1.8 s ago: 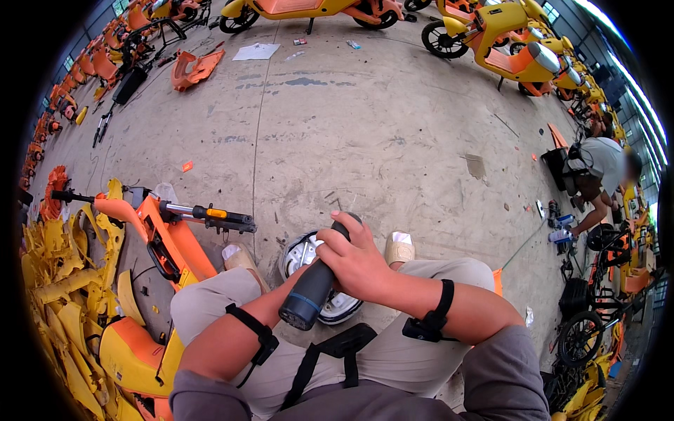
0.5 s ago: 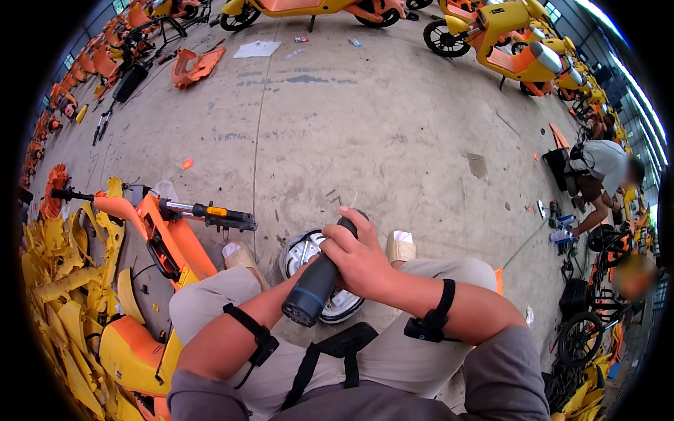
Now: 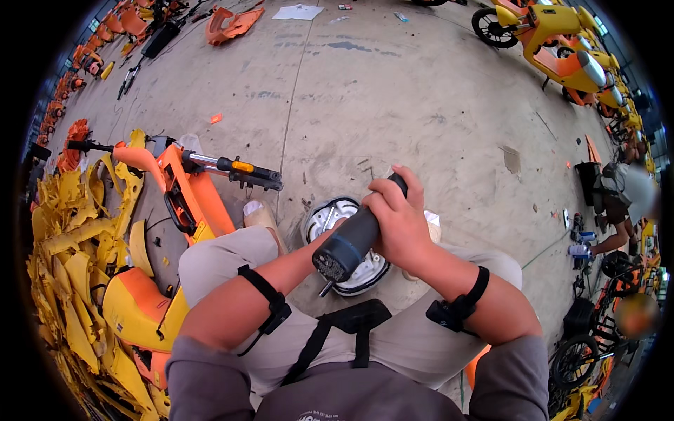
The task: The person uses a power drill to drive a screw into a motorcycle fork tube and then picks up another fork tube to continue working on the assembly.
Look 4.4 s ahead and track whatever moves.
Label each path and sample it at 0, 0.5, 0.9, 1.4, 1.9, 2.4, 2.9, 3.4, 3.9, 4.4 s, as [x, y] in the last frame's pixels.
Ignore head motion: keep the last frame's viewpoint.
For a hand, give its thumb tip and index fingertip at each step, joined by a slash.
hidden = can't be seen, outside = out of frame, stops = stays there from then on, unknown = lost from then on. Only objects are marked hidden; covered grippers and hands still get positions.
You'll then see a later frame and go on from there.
blue and black cordless drill: [363, 226] [364, 224] [356, 230] [357, 225] [353, 222] [351, 220] [350, 221] [350, 220] [317, 230] [312, 224]
left hand: [372, 240]/[382, 216] [349, 244]/[356, 220] [354, 235]/[357, 216] [349, 236]/[361, 226] [352, 227]/[358, 213] [353, 221]/[362, 211] [352, 222]/[361, 210] [361, 245]/[358, 211] [348, 231]/[346, 205] [338, 229]/[335, 207]
right hand: [374, 229]/[368, 201] [374, 226]/[370, 200] [370, 229]/[361, 210] [373, 226]/[366, 207] [368, 226]/[362, 201] [366, 223]/[359, 199] [365, 224]/[359, 199] [361, 224]/[358, 207] [324, 231]/[320, 217] [319, 227]/[313, 213]

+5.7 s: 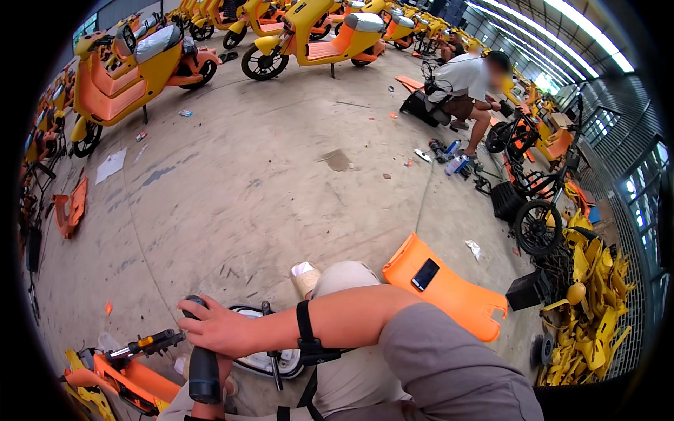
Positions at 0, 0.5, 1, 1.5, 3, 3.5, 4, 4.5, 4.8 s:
blue and black cordless drill: [201, 343] [199, 343] [207, 365] [210, 356] [246, 342] [248, 330] [242, 330] [244, 338] [240, 335]
left hand: [228, 342]/[217, 329] [227, 341]/[217, 329] [226, 337]/[216, 326] [224, 335]/[216, 325] [238, 346]/[232, 338] [234, 340]/[223, 331] [236, 340]/[228, 334] [236, 342]/[229, 334] [227, 345]/[218, 331]
right hand: [214, 348]/[199, 337] [212, 347]/[198, 337] [213, 366]/[208, 362] [215, 357]/[200, 356] [235, 360]/[228, 348] [237, 345]/[233, 338] [230, 344]/[232, 345] stops

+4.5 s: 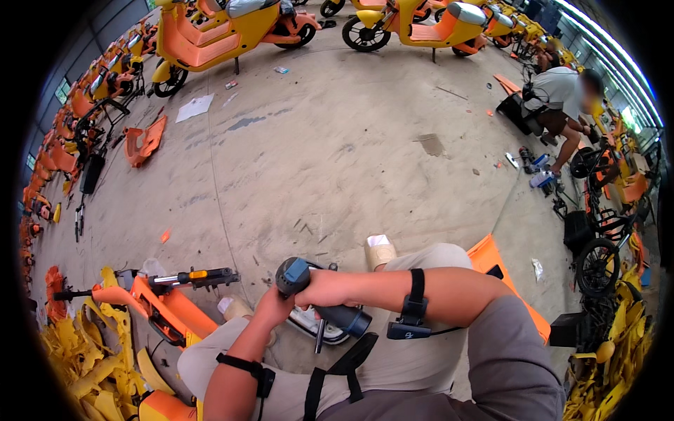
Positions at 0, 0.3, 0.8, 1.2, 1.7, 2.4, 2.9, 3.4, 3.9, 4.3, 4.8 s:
blue and black cordless drill: [313, 293] [308, 289] [302, 292] [303, 295] [308, 288] [344, 199] [310, 228] [279, 261] [280, 266] [282, 267] [294, 263]
black and chrome fork tube: hidden hidden hidden hidden hidden [183, 267] [210, 279] [195, 276] [199, 286] [207, 288] [206, 283]
left hand: [296, 296]/[290, 286] [285, 296]/[279, 281] [286, 290]/[284, 279] [285, 295]/[286, 286] [293, 298]/[287, 282] [137, 270]/[151, 250] [199, 264]/[193, 259] [192, 266]/[183, 249] [200, 279]/[188, 258] [213, 281]/[201, 259] [211, 277]/[197, 256]
right hand: [297, 304]/[294, 300] [295, 300]/[294, 296] [298, 305]/[294, 298] [299, 308]/[295, 301] [303, 304]/[297, 299] [328, 192]/[325, 194] [295, 225]/[294, 230] [273, 282]/[264, 276] [280, 286]/[268, 285] [285, 286]/[273, 283] [295, 283]/[277, 280]

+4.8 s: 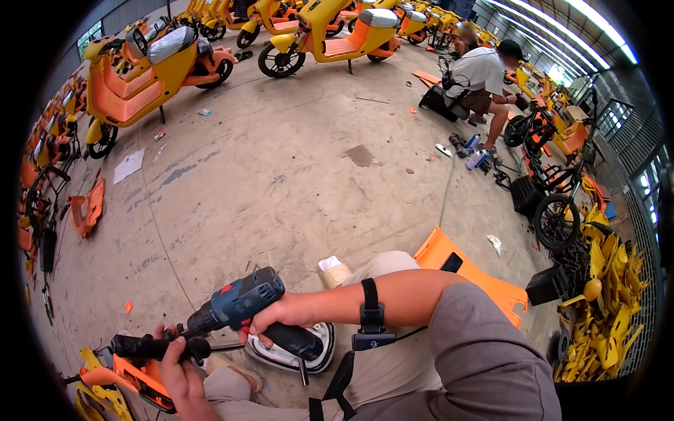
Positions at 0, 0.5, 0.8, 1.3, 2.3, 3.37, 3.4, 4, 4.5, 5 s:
blue and black cordless drill: [250, 310] [249, 314] [249, 310] [257, 310] [271, 308] [273, 303] [273, 303] [273, 317] [267, 317] [265, 273]
black and chrome fork tube: [177, 347] [189, 347] [184, 344] [192, 344] [193, 341] [187, 339] [187, 340] [184, 336] [174, 328] [183, 332]
left hand: [179, 341]/[161, 323] [198, 345]/[178, 320] [193, 341]/[175, 318] [201, 343]/[182, 320] [210, 341]/[187, 314] [209, 334]/[190, 313] [208, 333]/[190, 314] [142, 322]/[153, 319] [156, 318]/[156, 308] [145, 310]/[169, 310]
right hand: [256, 330]/[239, 330] [256, 333]/[244, 333] [255, 330]/[243, 331] [264, 331]/[248, 331] [274, 331]/[255, 325] [276, 327]/[257, 320] [274, 326]/[256, 319] [276, 334]/[261, 328] [273, 336]/[260, 336] [262, 292]/[249, 286]

